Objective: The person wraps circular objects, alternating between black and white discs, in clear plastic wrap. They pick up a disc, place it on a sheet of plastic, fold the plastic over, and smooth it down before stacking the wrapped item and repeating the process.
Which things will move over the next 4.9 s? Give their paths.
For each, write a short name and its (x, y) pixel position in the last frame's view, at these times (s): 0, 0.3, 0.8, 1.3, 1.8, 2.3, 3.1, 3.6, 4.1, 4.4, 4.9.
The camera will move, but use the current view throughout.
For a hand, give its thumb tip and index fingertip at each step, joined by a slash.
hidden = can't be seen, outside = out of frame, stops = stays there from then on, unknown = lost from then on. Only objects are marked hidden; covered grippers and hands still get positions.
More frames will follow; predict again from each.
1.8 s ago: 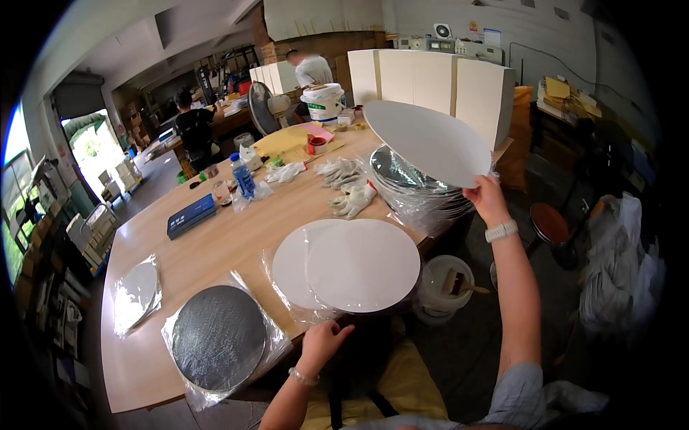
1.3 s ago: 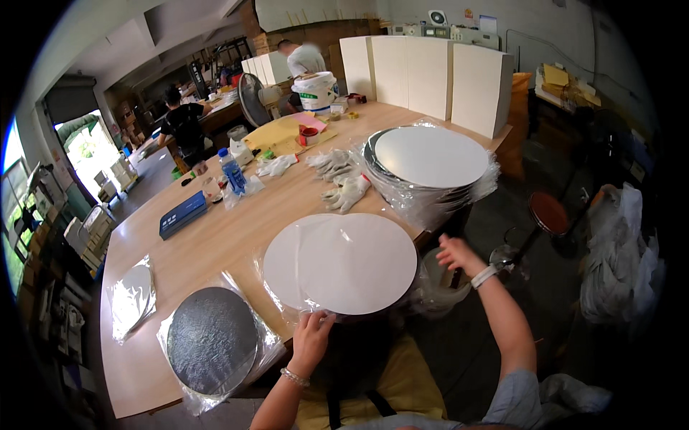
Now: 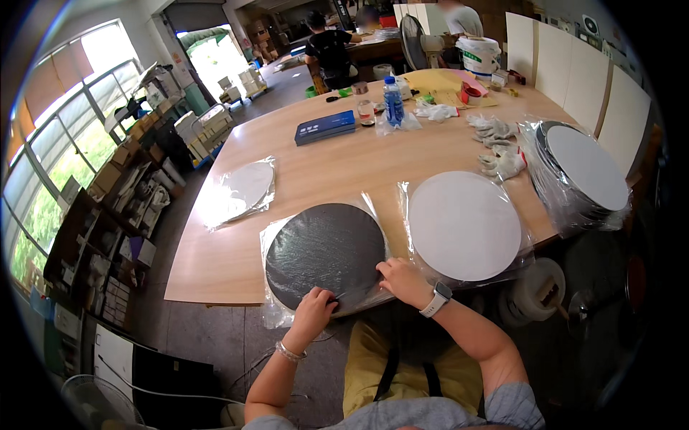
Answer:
silver foil disc: (325, 258) (325, 258) (325, 258) (325, 258) (325, 258) (325, 258) (333, 269) (337, 271) stops
clear plastic bag: (325, 260) (326, 260) (330, 262) (330, 264) (326, 271) (333, 267) (342, 267) (350, 268) (349, 276) stops
left hand: (336, 306)/(333, 299) (352, 284)/(361, 273) (352, 289)/(363, 275) unknown
right hand: (380, 281)/(384, 273) (389, 279)/(390, 276) (356, 303)/(358, 295) (334, 330)/(336, 324) (336, 343)/(333, 336) (319, 331)/(321, 323) (321, 357)/(325, 355) (360, 344)/(358, 340) (377, 323)/(366, 313) (376, 322)/(363, 313) (374, 323)/(361, 318)

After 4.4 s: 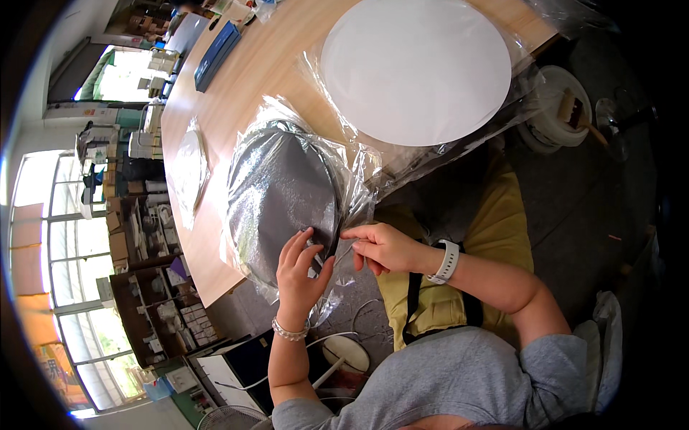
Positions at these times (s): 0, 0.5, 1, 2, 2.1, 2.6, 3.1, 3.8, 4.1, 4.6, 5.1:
silver foil disc: (283, 205) (281, 206) (280, 206) (282, 197) (282, 197) (282, 197) (280, 198) (275, 200) (271, 201) stops
left hand: (329, 259)/(319, 248) (326, 259)/(318, 248) (326, 259)/(320, 247) (329, 227)/(316, 216) (330, 227)/(316, 216) (330, 228)/(316, 216) (325, 231)/(315, 220) (325, 243)/(312, 221) (320, 245)/(311, 218) (323, 247)/(311, 221) (327, 252)/(314, 229)
right hand: (354, 245)/(339, 236) (353, 248)/(340, 243) (353, 247)/(342, 243) (359, 225)/(340, 193) (362, 224)/(343, 195) (363, 226)/(343, 198) (360, 231)/(342, 203) (348, 252)/(332, 229) stops

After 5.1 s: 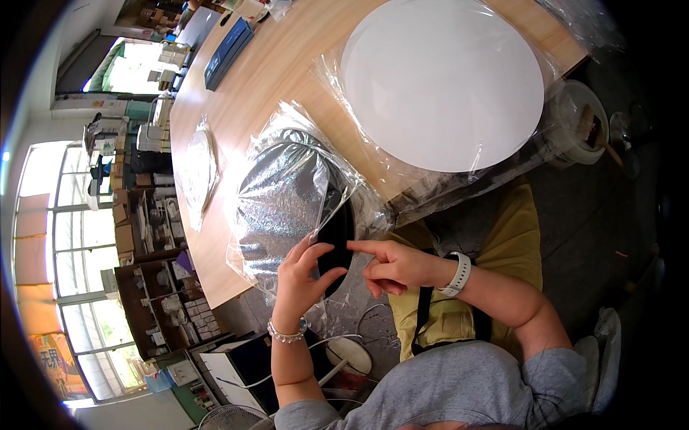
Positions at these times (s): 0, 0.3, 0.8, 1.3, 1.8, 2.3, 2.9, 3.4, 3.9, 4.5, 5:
black disc: (338, 233) (339, 232) (339, 233) (339, 233) (338, 234) (338, 234) (340, 235) (338, 234) (347, 221) (293, 221) (291, 213)
clear plastic bag: (297, 214) (297, 214) (297, 214) (297, 213) (296, 214) (296, 213) (296, 213) (294, 213) (287, 223) (280, 223) (285, 214)
left hand: (342, 270)/(329, 246) (337, 266)/(330, 244) (336, 267)/(328, 242) (341, 272)/(329, 248) (340, 272)/(329, 249) (327, 265)/(328, 246) (335, 271)/(328, 245) (338, 272)/(330, 249) (357, 288)/(345, 273) (358, 266)/(355, 244) (353, 262)/(358, 239)
right hand: (365, 272)/(346, 247) (365, 273)/(346, 247) (364, 273)/(346, 247) (364, 274)/(346, 247) (363, 276)/(345, 248) (364, 275)/(344, 248) (363, 276)/(344, 248) (362, 275)/(343, 249) (335, 249)/(338, 235) (318, 235)/(319, 215) (320, 227)/(316, 214)

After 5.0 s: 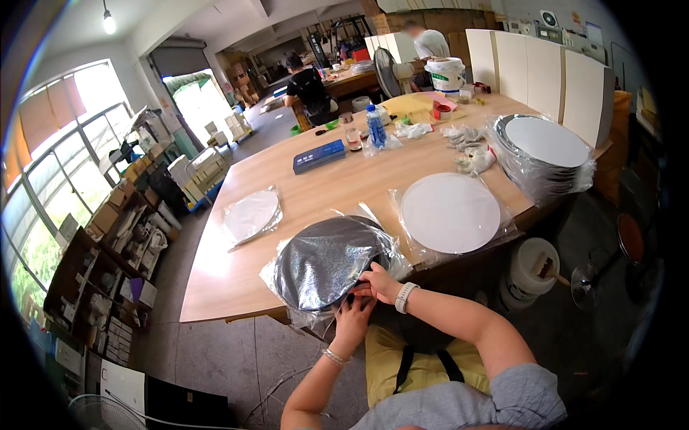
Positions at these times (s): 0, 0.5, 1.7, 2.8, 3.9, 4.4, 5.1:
black disc: (336, 267) (337, 269) (502, 300) (495, 270) (474, 256) (465, 260) (452, 255)
white disc: (450, 213) (450, 213) (450, 213) (450, 213) (442, 201) (442, 199) (453, 192)
left hand: (363, 316)/(375, 298) (360, 309)/(369, 295) (445, 260)/(449, 249) (435, 274)/(421, 260) (457, 289)/(454, 279) (454, 301)/(455, 291) (423, 282)/(429, 276)
right hand: (360, 275)/(358, 269) (380, 275)/(378, 267) (560, 308)/(554, 293) (534, 307)/(535, 292) (492, 299)/(495, 291) (481, 303)/(481, 303) (499, 224)/(497, 222)

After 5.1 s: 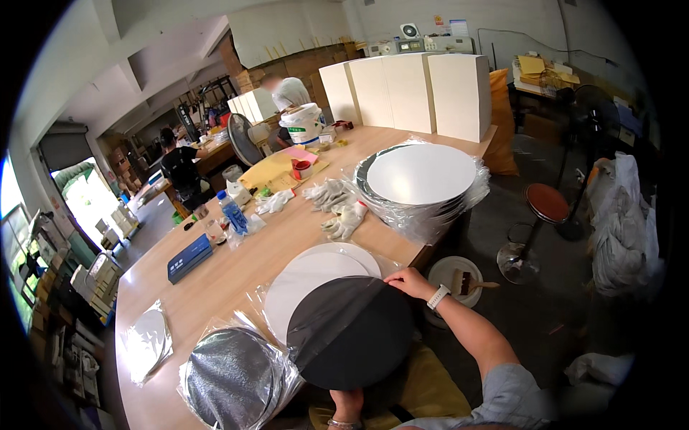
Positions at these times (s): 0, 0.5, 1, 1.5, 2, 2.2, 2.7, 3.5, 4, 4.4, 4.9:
black disc: (350, 332) (372, 336) (371, 338) (367, 349) (370, 345) (370, 342) (373, 334) (384, 321) (349, 291) stops
white disc: (323, 274) (335, 274) (336, 277) (333, 283) (334, 285) (337, 283) (348, 278) (361, 264) (349, 293) stops
clear plastic bag: (325, 295) (342, 297) (342, 297) (340, 302) (341, 299) (343, 298) (350, 294) (358, 297) (349, 300) stops
left hand: (330, 372)/(336, 361) (341, 377)/(353, 362) (389, 374)/(382, 360) (393, 367)/(386, 354) (396, 365)/(389, 352) (398, 364)/(391, 352) (398, 361)/(392, 350) (360, 358)/(360, 355) (361, 360)/(365, 361) (367, 324)/(365, 311) (372, 327)/(366, 307)
right hand: (391, 281)/(388, 278) (428, 295)/(420, 295) (424, 344)/(423, 325) (420, 355)/(419, 339) (425, 347)/(423, 333) (426, 346)/(423, 332) (427, 347)/(429, 334) (431, 338)/(434, 335) (389, 324)/(391, 324) (420, 290)/(428, 288) (417, 304)/(413, 294)

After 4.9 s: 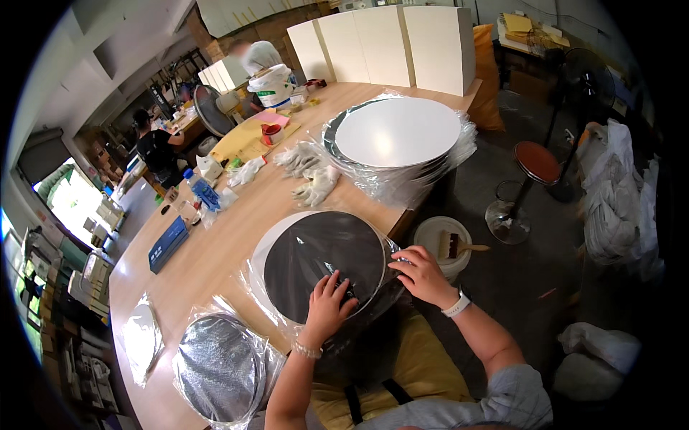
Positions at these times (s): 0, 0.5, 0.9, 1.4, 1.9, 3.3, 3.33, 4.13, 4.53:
white disc: (397, 132) (397, 132) (397, 132) (397, 132) (397, 132) (282, 331) (283, 345) (331, 415) (315, 417)
black disc: (324, 268) (328, 266) (331, 264) (327, 267) (325, 268) hidden hidden (305, 299) (305, 299)
clear plastic bag: (225, 368) (225, 368) (225, 368) (225, 368) (225, 368) (217, 382) (215, 383) (226, 371) (220, 367)
clear plastic bag: (326, 276) (332, 277) (332, 272) (325, 271) (326, 272) hidden hidden (306, 303) (306, 303)
left hand: (353, 304)/(346, 283) (322, 362)/(318, 351) (304, 353)/(302, 353) (303, 338)/(297, 342) (365, 326)/(343, 301) (275, 425)/(268, 420) (275, 425)/(268, 420) (245, 406)/(239, 387) (235, 406)/(226, 383)
right hand: (400, 278)/(395, 268) (414, 276)/(405, 267) (410, 268)/(412, 264) (389, 254)/(397, 254) (435, 204)/(427, 206) (378, 309)/(368, 307) (373, 321)/(364, 319) (399, 377)/(394, 379) (385, 383)/(378, 385)

